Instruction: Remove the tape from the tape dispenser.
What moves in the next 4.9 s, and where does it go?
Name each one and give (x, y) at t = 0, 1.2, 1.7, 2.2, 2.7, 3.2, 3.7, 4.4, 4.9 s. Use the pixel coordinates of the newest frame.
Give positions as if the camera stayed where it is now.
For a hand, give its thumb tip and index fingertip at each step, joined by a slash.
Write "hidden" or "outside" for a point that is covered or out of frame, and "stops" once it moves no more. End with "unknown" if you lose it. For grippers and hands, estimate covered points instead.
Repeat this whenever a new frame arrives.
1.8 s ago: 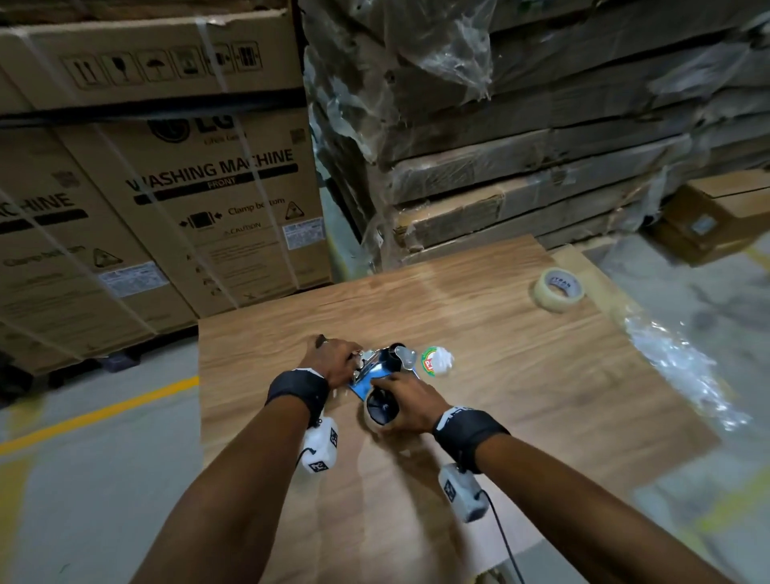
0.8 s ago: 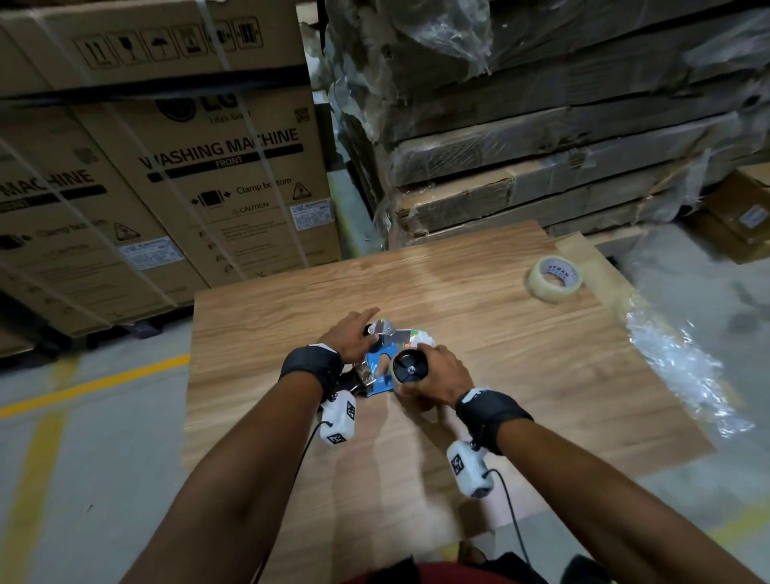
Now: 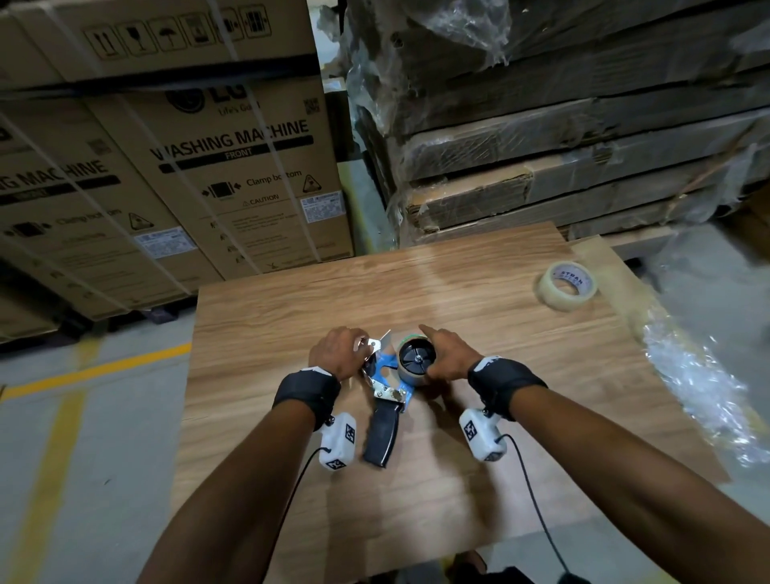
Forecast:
blue tape dispenser with black handle: (387, 385) (405, 417) (411, 415) (407, 417) (411, 418) (409, 416) (409, 420) (410, 422) (418, 423)
thin brown tape roll: (415, 358) (418, 378) (418, 375) (417, 376) (417, 376) (415, 375) (414, 376) (415, 373) (423, 373)
left hand: (369, 346)/(366, 336) (404, 365)/(394, 345) (401, 371)/(400, 370) (407, 364)/(407, 359) (411, 362)/(411, 359) (403, 368)/(402, 363) (401, 369)/(412, 371) (414, 399)/(405, 352) (420, 399)/(407, 361)
right hand: (421, 375)/(424, 324) (428, 367)/(431, 364) (434, 375)/(442, 374) (427, 370)/(426, 370) (431, 379)/(433, 384) (430, 373)/(430, 367) (403, 394)/(406, 358) (404, 395)/(408, 359) (417, 400)/(419, 359)

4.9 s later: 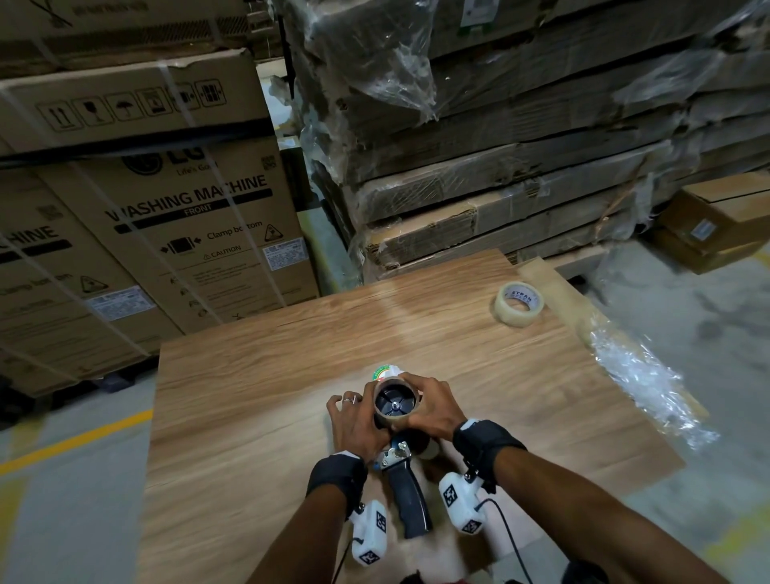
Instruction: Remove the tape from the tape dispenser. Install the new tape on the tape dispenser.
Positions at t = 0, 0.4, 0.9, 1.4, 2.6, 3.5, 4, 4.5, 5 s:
thin brown tape roll: (396, 401) (396, 399) (399, 398) (399, 399) (401, 391) (555, 370) stops
left hand: (395, 428)/(380, 392) (395, 426)/(380, 383) (397, 426)/(384, 379) (403, 424)/(382, 381) (398, 428)/(382, 394) (410, 407)/(392, 382) (391, 404)/(375, 381) (354, 431)/(346, 421) (351, 434)/(348, 424)
right hand: (392, 427)/(390, 387) (394, 429)/(388, 383) (398, 424)/(392, 379) (405, 426)/(395, 377) (404, 419)/(403, 370) (550, 387)/(564, 360) (483, 387)/(483, 368) (400, 483)/(417, 488) (389, 485)/(390, 482)

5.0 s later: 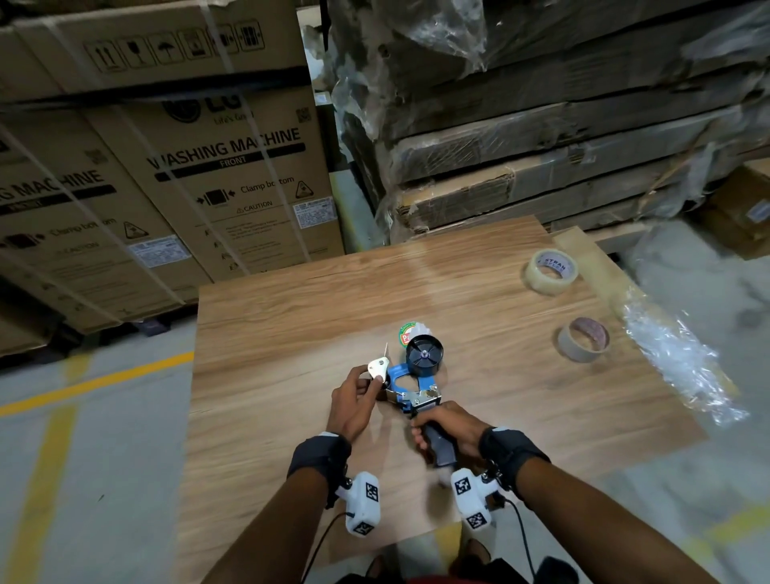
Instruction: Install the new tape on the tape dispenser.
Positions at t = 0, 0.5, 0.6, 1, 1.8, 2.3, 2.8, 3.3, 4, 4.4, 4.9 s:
blue tape dispenser with black handle: (417, 394) (421, 336) (423, 326) (433, 308) (439, 296) (443, 294) (448, 292) (446, 301) (428, 345) (429, 353) (436, 355)
left hand: (379, 380)/(376, 371) (371, 337)/(376, 344) (375, 324)/(387, 332) (396, 300)/(407, 308) (416, 294)/(419, 297) (416, 287)/(417, 293) (431, 299)/(434, 309) (417, 298)/(421, 313) (387, 327)/(393, 341) (385, 328)/(398, 336) (422, 299)/(437, 313)
right hand: (412, 428)/(414, 426) (408, 369)/(410, 369) (409, 359)/(411, 359) (417, 340)/(420, 341) (429, 329)/(429, 328) (435, 326)/(437, 326) (442, 325)/(441, 325) (442, 326)/(443, 331) (426, 370)/(428, 377) (424, 378)/(428, 385) (479, 323)/(495, 345)

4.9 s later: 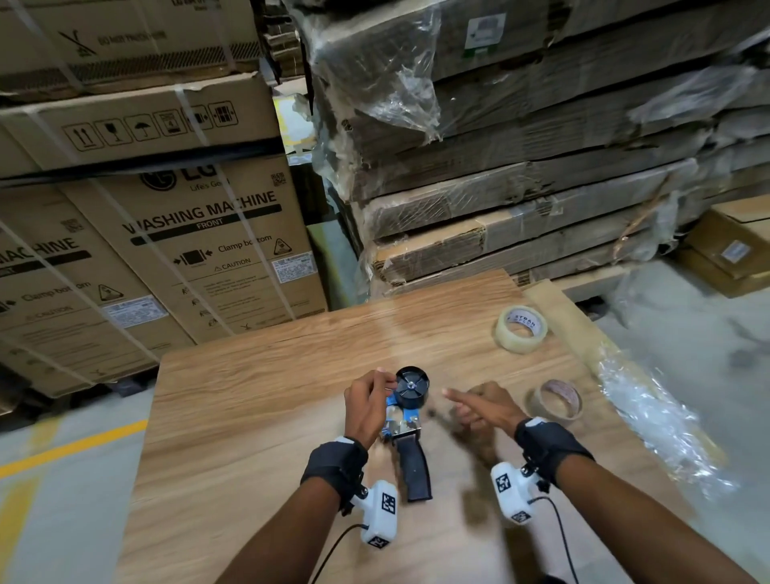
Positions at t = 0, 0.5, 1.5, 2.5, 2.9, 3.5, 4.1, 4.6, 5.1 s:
blue tape dispenser with black handle: (404, 424) (390, 413) (404, 434) stops
full clear tape roll: (520, 329) (523, 324) (434, 347) (402, 388) (406, 394) (410, 389) (408, 403) (410, 404) (410, 395)
left hand: (380, 371)/(396, 384) (418, 355)/(435, 368) (418, 333)/(412, 325) (396, 371)/(398, 371) (412, 394)/(402, 360) (422, 407)/(404, 358) (405, 391)/(403, 383) (415, 395)/(407, 368) (408, 396)/(401, 361)
right hand: (441, 394)/(460, 416) (508, 350)/(512, 333) (445, 357)/(433, 343) (405, 381)/(393, 373) (410, 362)/(396, 374) (423, 361)/(417, 350) (416, 372)/(400, 366) (416, 369)/(405, 364) (415, 369)/(411, 353)

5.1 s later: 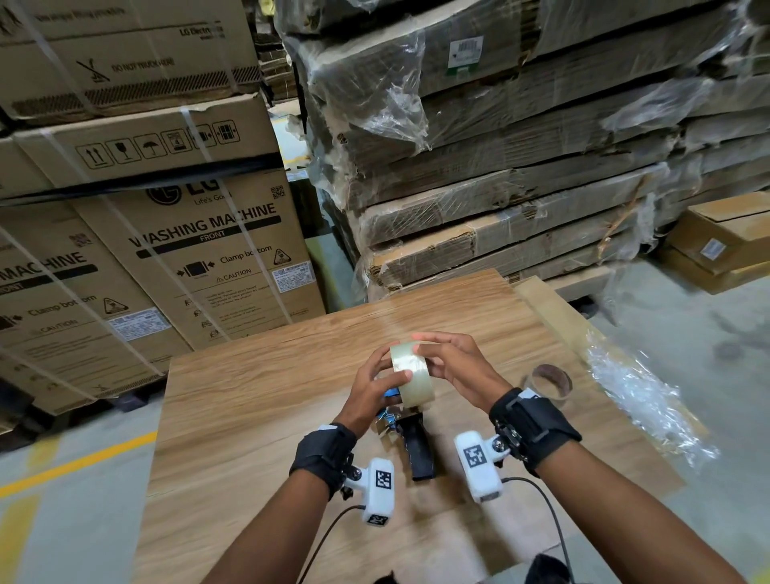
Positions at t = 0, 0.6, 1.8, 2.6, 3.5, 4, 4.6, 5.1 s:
full clear tape roll: (411, 373) (409, 374) (422, 379) (435, 386) (433, 384) (433, 383) (432, 379) (443, 384)
left hand: (410, 374)/(402, 346) (405, 353)/(405, 357) (415, 354)/(418, 357) (431, 367)/(434, 357) (441, 409)/(428, 353) (440, 413)/(426, 355) (435, 405)/(420, 352) (456, 418)/(437, 363)
right hand: (415, 351)/(410, 338) (411, 351)/(408, 337) (422, 351)/(419, 337) (439, 354)/(432, 350) (437, 353)/(440, 354) (434, 369)/(438, 352) (432, 384)/(435, 347) (447, 351)/(450, 356)

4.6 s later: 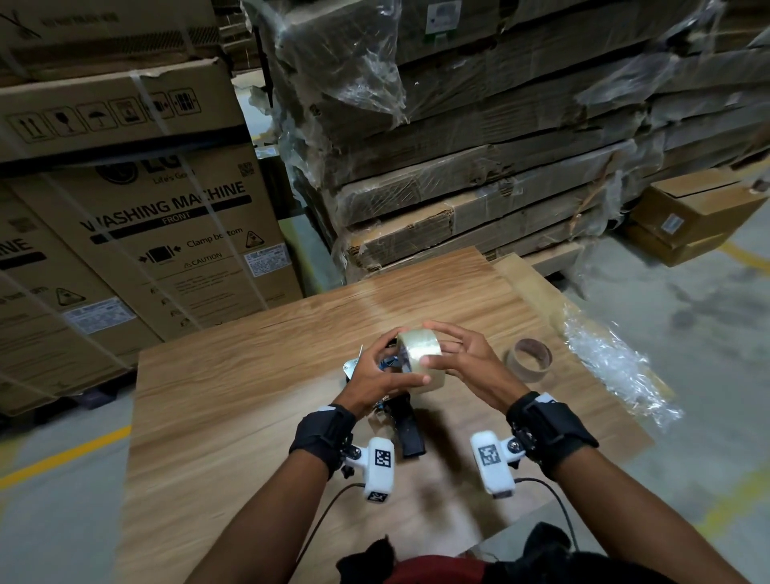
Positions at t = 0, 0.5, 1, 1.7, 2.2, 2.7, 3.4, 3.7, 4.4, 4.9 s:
full clear tape roll: (421, 359) (431, 363) (427, 376) (429, 379) (427, 378) (422, 372) (403, 338) (390, 344) (396, 346) (395, 348)
left hand: (425, 384)/(407, 332) (446, 395)/(425, 342) (421, 364)/(421, 346) (415, 361)/(415, 362) (403, 357)/(405, 359) (401, 349)/(403, 354) (374, 347)/(378, 347) (361, 362)/(366, 345) (391, 358)/(379, 333) (386, 365)/(376, 342)
right hand: (422, 364)/(422, 327) (435, 330)/(438, 335) (420, 370)/(426, 343) (428, 377)/(421, 349) (427, 381)/(412, 352) (423, 380)/(412, 350) (408, 362)/(400, 309) (395, 372)/(385, 319) (402, 365)/(405, 318) (402, 367)/(405, 321)

